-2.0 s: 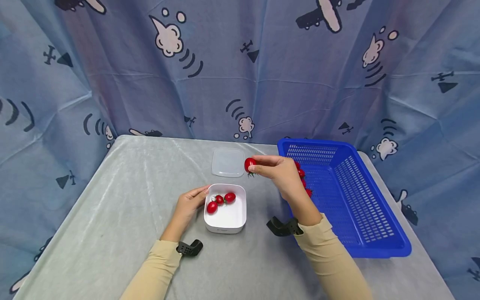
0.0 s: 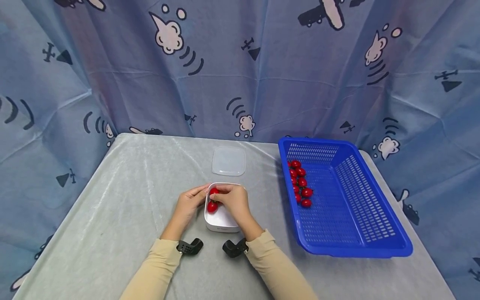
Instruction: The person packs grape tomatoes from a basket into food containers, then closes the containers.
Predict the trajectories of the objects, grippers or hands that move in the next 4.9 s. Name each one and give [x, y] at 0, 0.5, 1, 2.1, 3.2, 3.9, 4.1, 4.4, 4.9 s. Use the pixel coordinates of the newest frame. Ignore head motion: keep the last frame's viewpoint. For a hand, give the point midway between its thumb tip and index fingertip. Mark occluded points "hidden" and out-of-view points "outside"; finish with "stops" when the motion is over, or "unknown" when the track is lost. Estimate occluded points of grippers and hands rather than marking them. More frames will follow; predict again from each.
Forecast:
red grape tomato: [301, 172] [301, 172] [301, 172] [301, 172] [301, 172] [306, 154] [298, 148] [272, 162] [242, 181]
right hand: [221, 192] [224, 187] [266, 151] [312, 158] [309, 168] [315, 152] [309, 147] [283, 159] [251, 180]

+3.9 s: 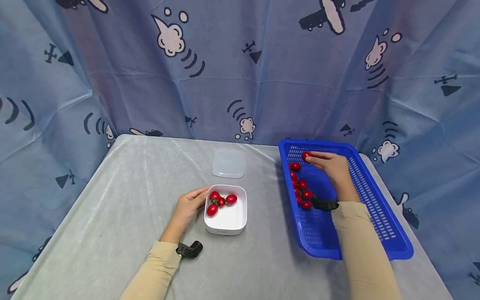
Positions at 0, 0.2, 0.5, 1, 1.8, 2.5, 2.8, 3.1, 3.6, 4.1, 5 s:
red grape tomato: [307, 157] [299, 151] [273, 165] [242, 183] [223, 192] stops
right hand: [316, 154] [310, 150] [284, 162] [252, 182] [231, 190] [230, 192] [231, 193] [244, 179] [282, 161] [309, 152] [308, 158]

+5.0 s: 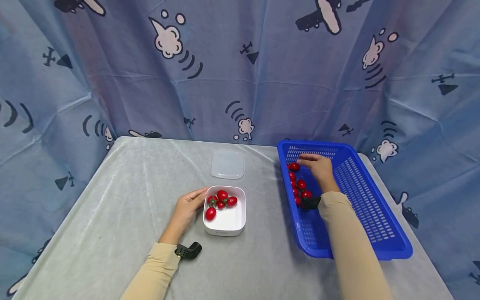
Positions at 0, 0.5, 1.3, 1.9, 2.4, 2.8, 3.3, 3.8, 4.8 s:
red grape tomato: [295, 167] [295, 167] [295, 167] [299, 158] [285, 150] [267, 157] [248, 171] [234, 182] [221, 199]
right hand: [306, 158] [305, 160] [302, 166] [308, 155] [295, 147] [277, 155] [256, 169] [243, 180] [227, 197]

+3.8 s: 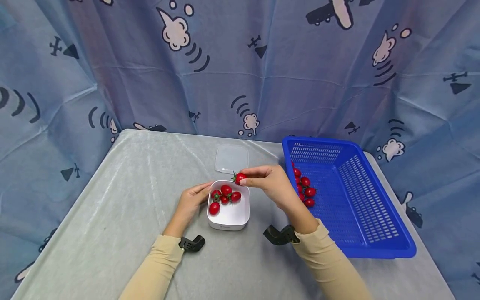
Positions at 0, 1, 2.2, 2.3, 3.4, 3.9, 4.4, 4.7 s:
red grape tomato: [240, 178] [226, 195] [223, 202] [223, 202] [228, 211] stops
right hand: [249, 177] [232, 193] [231, 202] [231, 202] [258, 179] [302, 159] [315, 161] [316, 165]

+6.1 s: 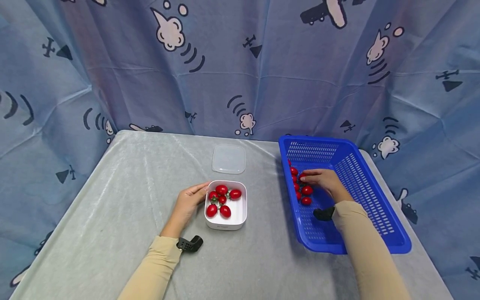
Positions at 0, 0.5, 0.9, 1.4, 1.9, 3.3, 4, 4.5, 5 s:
red grape tomato: [302, 178] [302, 161] [285, 160] [261, 167] [245, 173] [228, 195] [238, 206] stops
right hand: [309, 174] [308, 156] [292, 156] [269, 163] [253, 170] [234, 192] [237, 191] [274, 172] [302, 155]

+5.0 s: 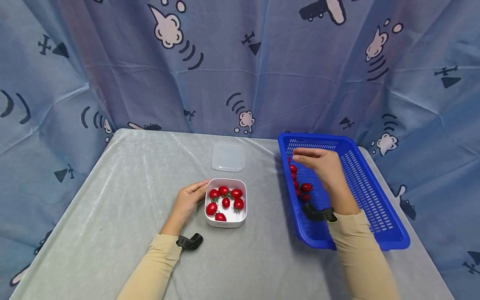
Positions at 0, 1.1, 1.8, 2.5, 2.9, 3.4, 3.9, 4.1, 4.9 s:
red grape tomato: [293, 168] [293, 168] [294, 167] [294, 161] [295, 153] [289, 152] [268, 158] [258, 162] [236, 175]
right hand: [302, 153] [302, 157] [300, 164] [300, 158] [303, 149] [297, 146] [276, 154] [267, 157] [244, 171]

